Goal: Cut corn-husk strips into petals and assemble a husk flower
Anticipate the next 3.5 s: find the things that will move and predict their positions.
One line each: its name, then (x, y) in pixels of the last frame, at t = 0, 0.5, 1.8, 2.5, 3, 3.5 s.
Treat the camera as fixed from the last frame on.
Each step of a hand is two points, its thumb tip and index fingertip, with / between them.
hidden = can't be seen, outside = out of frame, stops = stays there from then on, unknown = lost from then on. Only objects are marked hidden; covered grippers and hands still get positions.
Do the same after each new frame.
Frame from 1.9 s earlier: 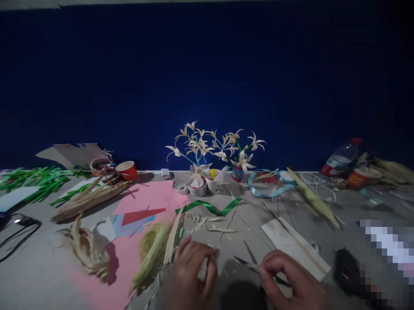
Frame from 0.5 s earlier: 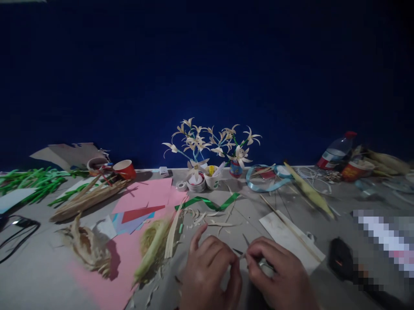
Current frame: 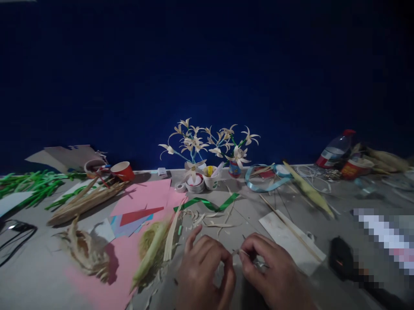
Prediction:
small pale corn-husk petal: (236, 253) (238, 263) (247, 269) (250, 262) (248, 270) (257, 288)
left hand: (223, 258)/(229, 268) (228, 259)/(227, 276) (240, 270)/(232, 283) (243, 263)/(236, 268) (242, 268)/(234, 275) (247, 287)/(239, 289)
right hand: (246, 253)/(246, 262) (250, 268)/(238, 264) (252, 253)/(259, 266) (246, 262)/(250, 266) (262, 256)/(260, 258) (259, 270)/(258, 279)

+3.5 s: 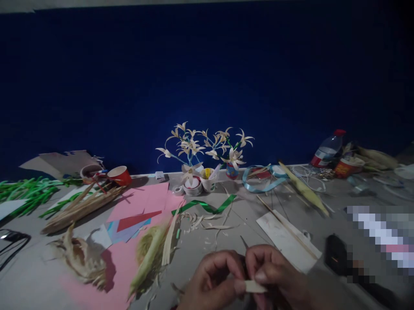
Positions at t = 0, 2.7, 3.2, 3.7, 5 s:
small pale corn-husk petal: (254, 287) (230, 252) (235, 260) (221, 254) (213, 259)
thin wooden stick: (289, 230) hidden hidden hidden (269, 233)
left hand: (244, 286)/(237, 289) (227, 260)/(224, 270) (227, 272)/(228, 266) (216, 260)/(212, 270) (197, 262)/(206, 266)

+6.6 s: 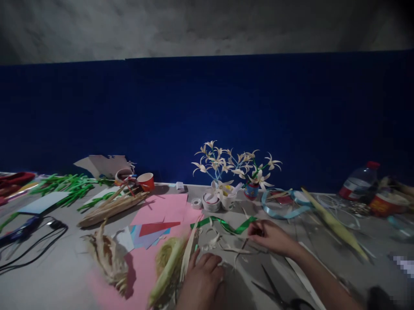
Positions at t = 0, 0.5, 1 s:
narrow pale corn-husk strip: (252, 233) (279, 250) (286, 262)
left hand: (220, 283)/(227, 275) (204, 236)/(212, 234) (212, 220)/(210, 212)
right hand: (246, 235)/(249, 237) (291, 254)/(293, 261) (312, 279)/(306, 284)

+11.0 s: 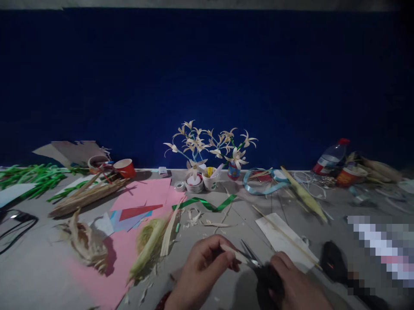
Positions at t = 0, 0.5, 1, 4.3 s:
narrow pale corn-husk strip: (238, 256) (237, 258) (240, 266) (235, 260)
thin wooden stick: (287, 238) (287, 238) (287, 238) (287, 228)
left hand: (237, 251)/(237, 262) (240, 256)/(241, 273) (232, 262)/(230, 274) (230, 262)/(223, 269)
right hand: (279, 289)/(269, 276) (247, 266)/(248, 272) (249, 266)/(252, 280) (280, 245)/(276, 272)

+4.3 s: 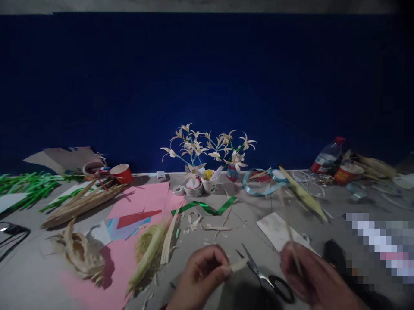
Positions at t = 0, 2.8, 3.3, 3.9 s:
narrow pale corn-husk strip: (237, 266) (236, 260) (243, 262) (250, 271)
thin wooden stick: (289, 231) (301, 237) (273, 251) (255, 239)
left hand: (233, 268)/(225, 276) (233, 265)/(230, 276) (236, 263)/(232, 271) (248, 274)/(246, 278)
right hand: (282, 249)/(280, 277) (291, 252)/(301, 297) (276, 259)/(272, 250) (258, 266)/(259, 278)

